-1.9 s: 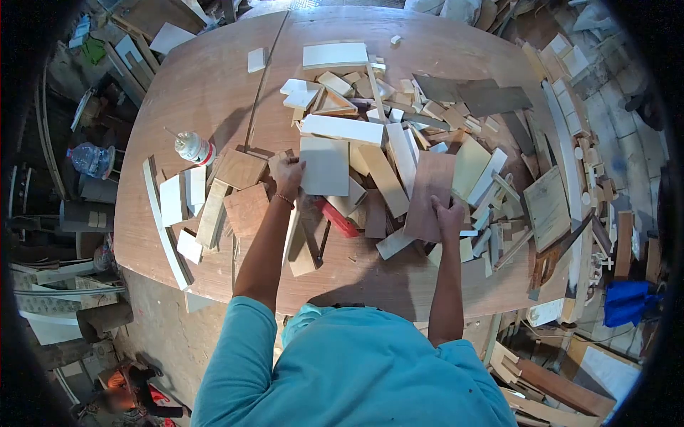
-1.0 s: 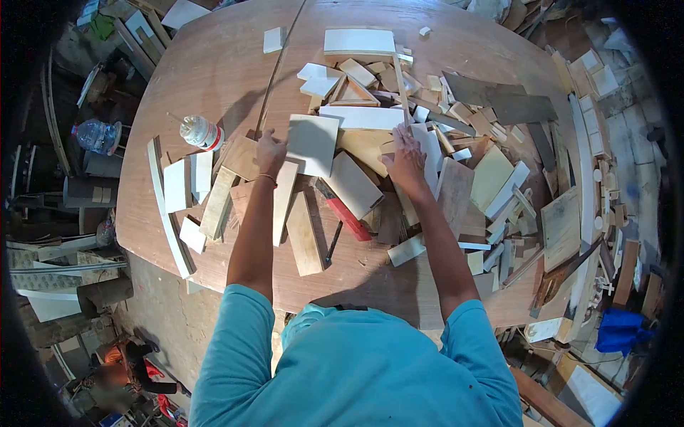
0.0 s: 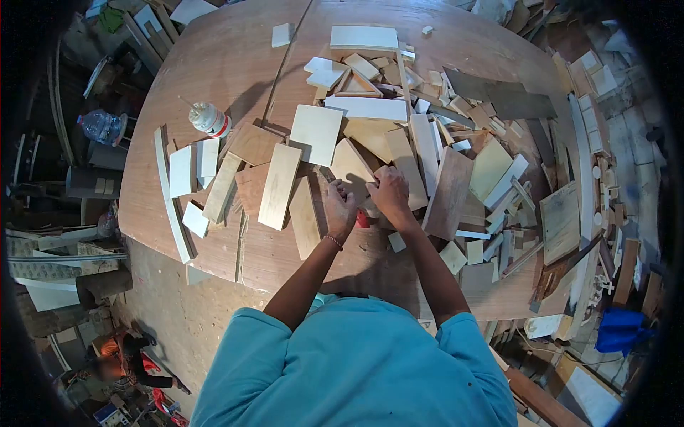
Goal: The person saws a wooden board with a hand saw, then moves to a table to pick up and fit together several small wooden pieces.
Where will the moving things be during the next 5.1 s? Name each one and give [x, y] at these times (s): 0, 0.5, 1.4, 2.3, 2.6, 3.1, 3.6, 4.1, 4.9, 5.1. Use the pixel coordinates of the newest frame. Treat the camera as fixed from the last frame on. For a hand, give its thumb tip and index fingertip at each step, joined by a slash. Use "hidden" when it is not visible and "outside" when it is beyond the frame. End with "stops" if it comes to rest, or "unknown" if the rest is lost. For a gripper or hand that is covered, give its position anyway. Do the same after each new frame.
wide pale wooden block: [354, 171] [343, 173] [357, 192] [402, 242] [379, 248] [354, 225] [334, 232] [339, 228] [312, 225] [314, 229]
long pale wooden plank: [279, 186] [279, 186] [279, 186] [279, 186] [279, 186] [279, 186] [282, 185] [316, 191] [332, 200] [328, 205]
left hand: [351, 194]/[341, 182] [348, 185]/[349, 186] [372, 203]/[355, 200] [395, 254]/[395, 230] [378, 267]/[371, 242] [344, 244]/[339, 226] [279, 224]/[255, 214] [265, 207]/[270, 198] [291, 226]/[288, 218] [289, 230]/[287, 223]
right hand: [369, 183]/[380, 176] [358, 201]/[365, 194] [379, 224]/[384, 223] [401, 272]/[411, 265] [376, 275]/[386, 269] [357, 253]/[367, 242] [340, 242]/[350, 236] [347, 239]/[352, 233] [310, 244]/[321, 233] [312, 245]/[329, 233]

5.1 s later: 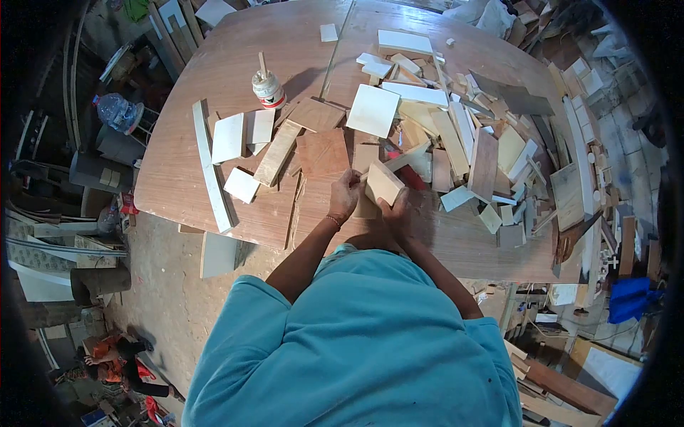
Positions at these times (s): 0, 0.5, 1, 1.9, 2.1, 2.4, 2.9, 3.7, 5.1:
wide pale wooden block: [384, 184] [379, 187] [410, 162] [427, 146] [424, 146] [422, 148] [425, 155] [424, 156] [393, 133]
long pale wooden plank: [395, 163] [393, 164] hidden hidden hidden hidden hidden hidden [410, 158]
left hand: [360, 184]/[359, 176] [358, 183]/[357, 178] [385, 166]/[384, 167] [404, 156]/[401, 149] [401, 152]/[400, 147] [395, 146]/[395, 147] [399, 151]/[395, 153] [407, 153]/[395, 150] [381, 137]/[378, 136]
right hand: [381, 199]/[395, 189] [376, 203]/[388, 193] [408, 172]/[421, 167] [430, 151]/[437, 145] [426, 152]/[433, 147] [424, 153]/[432, 148] [427, 161]/[433, 155] [424, 163]/[433, 155] [400, 132]/[412, 131]

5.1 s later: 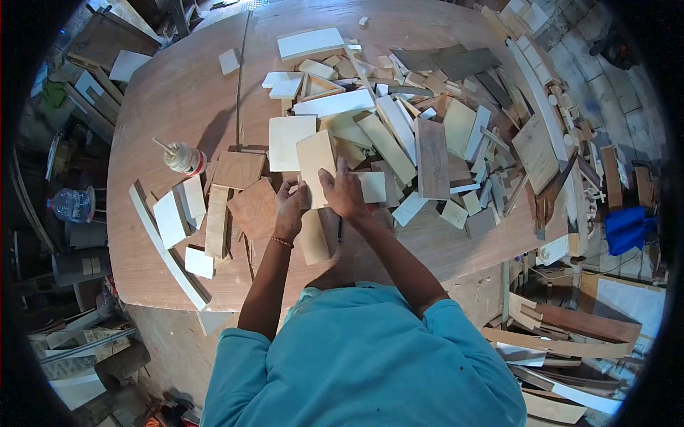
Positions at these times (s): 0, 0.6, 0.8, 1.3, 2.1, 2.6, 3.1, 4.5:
wide pale wooden block: [317, 168] [333, 146] stops
long pale wooden plank: [344, 189] [338, 198] [320, 202] [294, 200] [293, 191] [256, 201] [291, 245] [297, 249]
long tan wooden plank: [387, 148] [390, 152] [381, 141] [309, 220] [356, 221] stops
short tan wooden plank: [312, 230] [312, 230] [312, 230] [312, 230] [312, 230] [304, 231] [306, 258] [305, 258]
left hand: [304, 183]/[302, 179] [297, 199]/[300, 195] [279, 210]/[281, 204] [260, 217]/[261, 212] [264, 213]/[260, 209] [232, 229]/[227, 224] [257, 262]/[255, 257] [260, 264]/[260, 259]
right hand: [321, 173]/[336, 163] [366, 141]/[381, 128] [384, 157]/[398, 138] [322, 227]/[311, 204] [345, 230]/[350, 208] [328, 252]/[318, 220] [333, 239]/[342, 215] [337, 241]/[340, 237]

